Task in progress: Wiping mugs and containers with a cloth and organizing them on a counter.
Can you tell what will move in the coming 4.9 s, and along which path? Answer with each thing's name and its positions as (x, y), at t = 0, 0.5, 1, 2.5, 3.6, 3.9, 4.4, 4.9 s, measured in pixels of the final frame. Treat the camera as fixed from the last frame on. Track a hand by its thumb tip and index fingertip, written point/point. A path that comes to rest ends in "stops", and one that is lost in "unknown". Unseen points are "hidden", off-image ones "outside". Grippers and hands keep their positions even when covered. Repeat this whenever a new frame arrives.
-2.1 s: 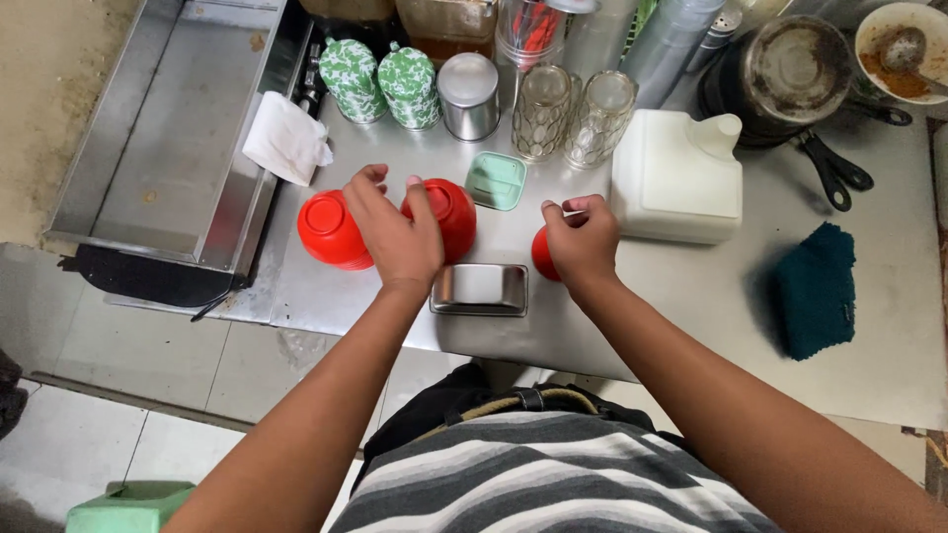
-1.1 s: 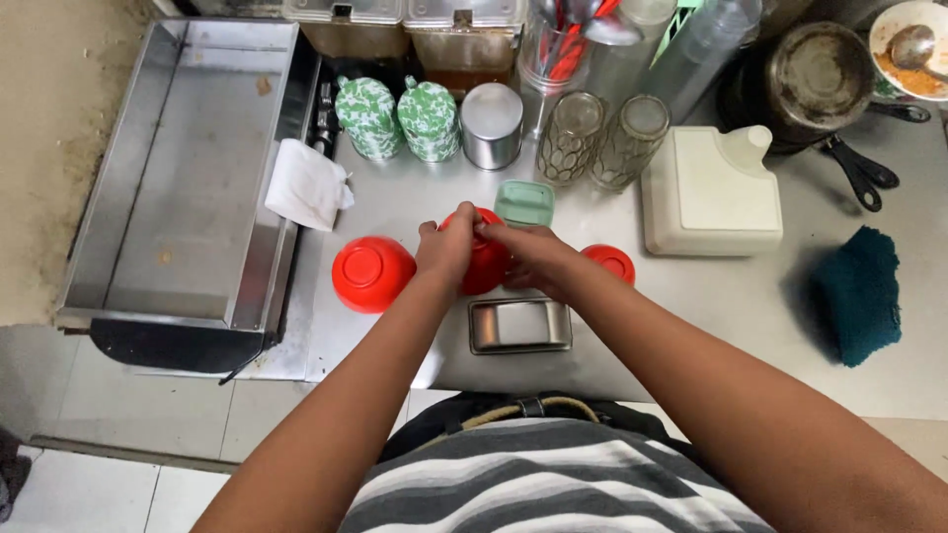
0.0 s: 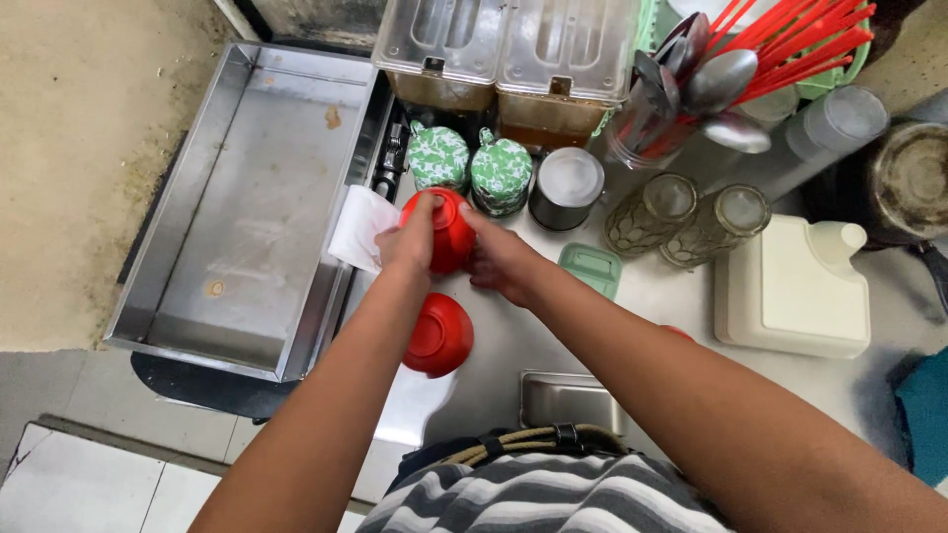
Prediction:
stack of red bowls: (437, 335) (437, 335) (454, 336) (513, 248) stops
small red bowl: (675, 332) (675, 332) (675, 332) (675, 332) (662, 330) (578, 305) (417, 216) (432, 211)
small red bowl: hidden hidden hidden hidden hidden hidden (537, 203) (507, 229)
left hand: (438, 200)/(403, 230) (400, 265)/(372, 276) (434, 309)/(421, 317) (562, 279)/(548, 288) (715, 353)/(643, 336) (620, 321)/(546, 303) (453, 230)/(388, 203) (458, 230)/(403, 185)
right hand: (468, 207)/(457, 244) (531, 273)/(530, 281) (471, 330)/(490, 324) (718, 302)/(722, 304) (667, 370)/(663, 327) (614, 325)/(597, 317) (514, 200)/(562, 192) (486, 237)/(530, 207)

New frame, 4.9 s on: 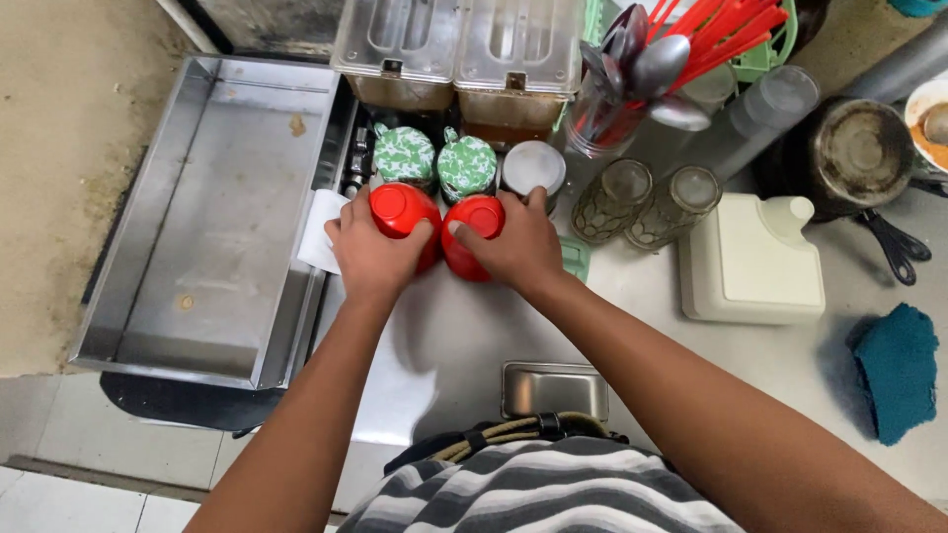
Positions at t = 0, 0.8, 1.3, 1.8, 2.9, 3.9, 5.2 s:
small red bowl: (477, 224) (498, 224) stops
small rectangular steel pan: (554, 392) (554, 392) (578, 387) (622, 364) (594, 243) (511, 146) (532, 169)
white plastic box container: (749, 259) (749, 259) (749, 259) (749, 259) (749, 259) (749, 259) (758, 330)
left hand: (426, 227)/(365, 184) (471, 320)/(450, 318) (567, 377)/(540, 383) (605, 370)/(631, 382) (619, 304)/(560, 232) (477, 176)/(473, 100) (742, 364)/(689, 352)
right hand: (455, 232)/(498, 200) (614, 297)/(626, 300) (641, 393)/(635, 385) (721, 366)/(714, 333) (655, 293)/(656, 206) (564, 166)/(570, 155) (802, 368)/(804, 357)

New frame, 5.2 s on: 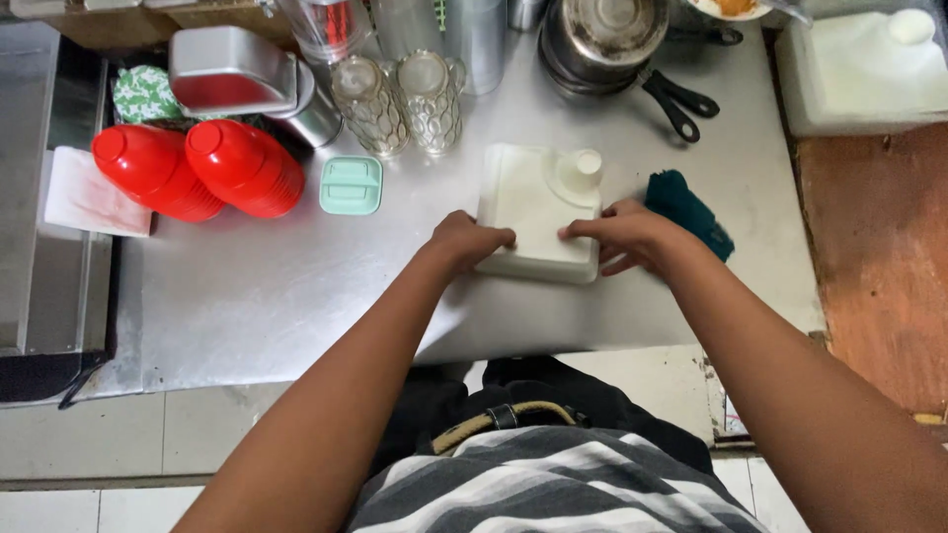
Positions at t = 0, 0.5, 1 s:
white plastic box container: (541, 210) (329, 308) (182, 289)
left hand: (512, 245)/(481, 247) (304, 347)/(284, 354) (144, 343)/(127, 339)
right hand: (560, 235)/(588, 227) (361, 324)/(396, 309) (231, 332)/(263, 315)

